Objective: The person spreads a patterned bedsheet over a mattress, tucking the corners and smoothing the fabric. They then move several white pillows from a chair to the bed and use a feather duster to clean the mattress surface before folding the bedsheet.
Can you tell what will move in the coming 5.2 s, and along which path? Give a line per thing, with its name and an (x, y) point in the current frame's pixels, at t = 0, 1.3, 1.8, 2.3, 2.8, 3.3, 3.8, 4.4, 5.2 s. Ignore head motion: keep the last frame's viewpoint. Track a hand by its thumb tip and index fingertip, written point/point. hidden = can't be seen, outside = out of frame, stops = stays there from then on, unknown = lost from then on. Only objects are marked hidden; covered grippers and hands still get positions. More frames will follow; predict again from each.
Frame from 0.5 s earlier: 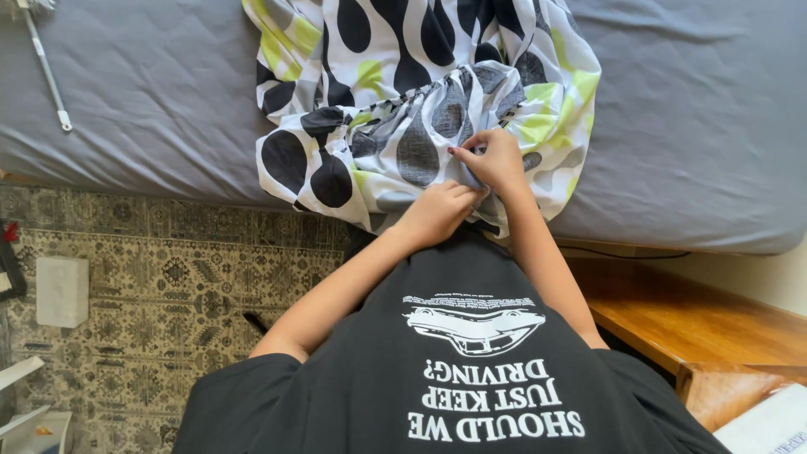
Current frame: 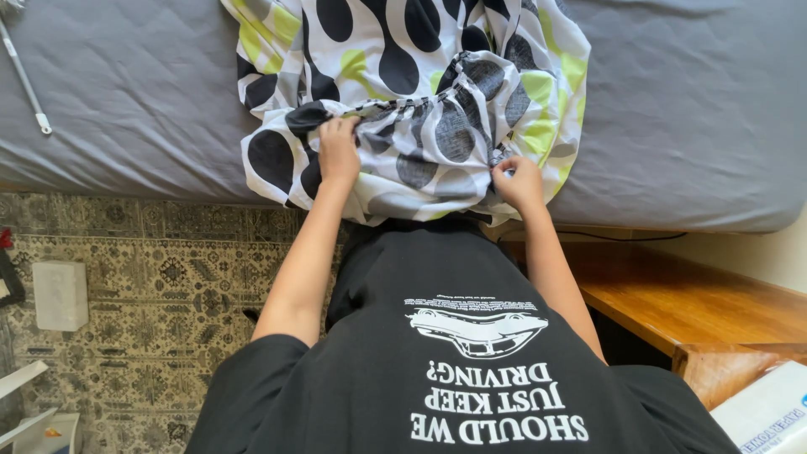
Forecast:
black, white and green patterned bedsheet: (414, 103) (419, 80) (412, 98) (416, 103) (413, 86) (406, 83) (412, 87) (428, 89) (435, 84)
left hand: (357, 139)/(357, 118) (8, 39)/(17, 15) (3, 140)/(21, 141) outside (254, 1)/outside (425, 149)/(409, 63) (419, 135)/(433, 93) (443, 120)/(445, 94) (497, 161)/(504, 152)
right hand: (493, 171)/(498, 173) (797, 69)/(803, 54) (736, 107)/(739, 102) outside outside (424, 128)/(445, 56) (487, 167)/(486, 148) (597, 169)/(607, 163) (568, 169)/(565, 157)

